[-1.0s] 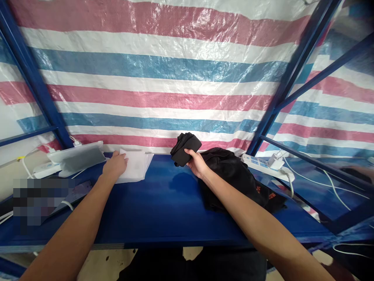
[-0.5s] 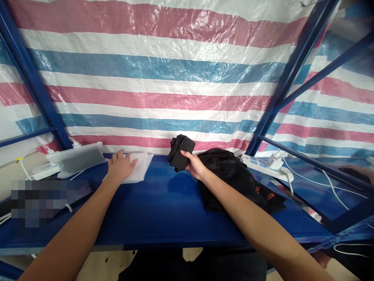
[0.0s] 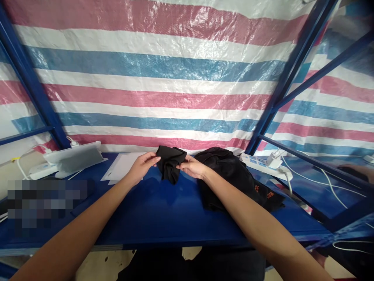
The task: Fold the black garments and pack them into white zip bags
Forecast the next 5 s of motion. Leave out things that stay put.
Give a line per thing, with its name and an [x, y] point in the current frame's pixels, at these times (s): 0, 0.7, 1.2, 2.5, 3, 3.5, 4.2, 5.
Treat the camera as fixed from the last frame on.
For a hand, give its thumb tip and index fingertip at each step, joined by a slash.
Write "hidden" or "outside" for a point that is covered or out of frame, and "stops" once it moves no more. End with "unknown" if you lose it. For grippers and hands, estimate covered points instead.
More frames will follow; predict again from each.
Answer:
black garment with orange logo: [171, 162] [165, 164] [175, 160] [235, 176] stops
stack of white zip bags: [124, 168] [124, 168] [124, 168] [132, 168] [132, 167] [152, 170] [160, 164] [165, 150]
left hand: [160, 158]/[160, 160] [148, 146]/[144, 147] [162, 154]/[159, 142] [144, 157]/[139, 154] [138, 158]/[125, 155] [150, 161]/[142, 153] [155, 155]/[154, 153] [161, 156]/[162, 151]
right hand: [177, 169]/[176, 159] [195, 139]/[188, 145] [179, 151]/[176, 149] [180, 154]/[178, 150] [175, 167]/[173, 160] [164, 171]/[163, 160] [168, 159]/[174, 142] [170, 155]/[170, 152]

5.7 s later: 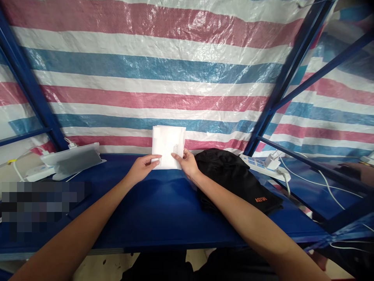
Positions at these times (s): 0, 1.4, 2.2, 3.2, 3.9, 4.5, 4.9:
stack of white zip bags: [168, 148] [164, 154] [161, 154] [157, 150] [121, 163] [113, 168] [113, 168]
left hand: [160, 162]/[161, 157] [157, 170]/[160, 167] [156, 160]/[155, 154] [153, 159]/[148, 146] [119, 172]/[121, 163] [115, 158]/[109, 160] [114, 154]/[104, 155]
right hand: [172, 153]/[175, 151] [173, 169]/[176, 167] [172, 166]/[174, 163] [172, 161]/[171, 157] [169, 166]/[168, 165] stops

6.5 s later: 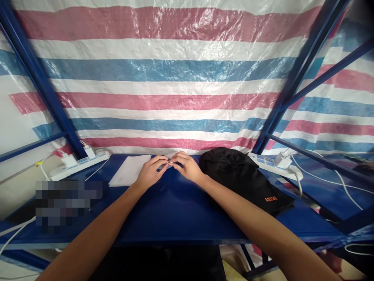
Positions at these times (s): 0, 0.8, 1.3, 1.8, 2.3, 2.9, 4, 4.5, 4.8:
translucent white zip bag: [169, 162] [168, 160] [174, 157] [163, 154] [149, 162] [137, 168] stops
black garment with orange logo: hidden [174, 159] [175, 156] [186, 150] [187, 151] [181, 155] [169, 155] [178, 153] [197, 158]
left hand: [167, 164]/[170, 163] [162, 161]/[163, 163] [162, 155]/[158, 144] [154, 151]/[154, 155] unknown
right hand: [171, 165]/[168, 164] [181, 161]/[176, 156] [174, 161]/[175, 157] [189, 149]/[187, 149] [190, 150]/[188, 151] [183, 151]/[178, 154] [196, 145]/[198, 146] [179, 159]/[181, 144] [224, 141]/[223, 137]

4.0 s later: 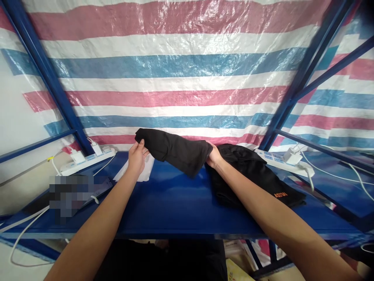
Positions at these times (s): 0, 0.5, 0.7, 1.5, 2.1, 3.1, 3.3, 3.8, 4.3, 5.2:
black garment with orange logo: [175, 151] [185, 147] [205, 149] [248, 171] [248, 171] [248, 171] [248, 171] [240, 175] [197, 172] [190, 174]
left hand: [145, 139]/[145, 139] [178, 122]/[175, 134] [180, 96]/[179, 108] [186, 139]/[182, 138] [158, 159]/[155, 154] [156, 157]/[156, 153] [155, 158]/[156, 154] [153, 156]/[153, 153] [161, 149]/[161, 150] [166, 160]/[162, 145]
right hand: [201, 141]/[203, 143] [186, 153]/[187, 138] [232, 134]/[230, 130] unknown

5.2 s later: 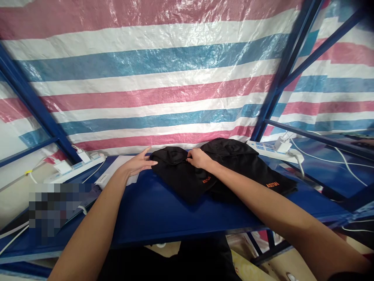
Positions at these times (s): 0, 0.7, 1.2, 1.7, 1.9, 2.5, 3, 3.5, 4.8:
black garment with orange logo: [182, 173] [166, 177] [170, 170] [170, 170] [171, 171] [169, 170] [170, 170] [176, 174] [172, 170]
left hand: [157, 160]/[153, 146] [148, 151]/[150, 143] [155, 160]/[153, 153] [161, 159]/[161, 159] [165, 167]/[164, 160] [167, 164]/[160, 154] [165, 161]/[162, 151] [177, 167]/[182, 165] [183, 184]/[184, 171]
right hand: [187, 159]/[188, 159] [178, 163]/[177, 156] [188, 163]/[181, 159] [185, 162]/[181, 160] [184, 161]/[181, 159] [184, 161]/[184, 159] [184, 161]/[185, 160] [188, 148]/[189, 147] [169, 160]/[166, 154]

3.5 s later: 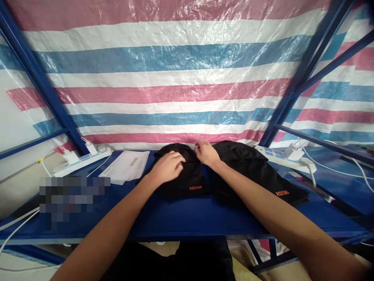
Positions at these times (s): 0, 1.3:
left hand: [183, 166]/[188, 164] [189, 184]/[190, 171]
right hand: [195, 148]/[195, 147] [175, 159]/[171, 152]

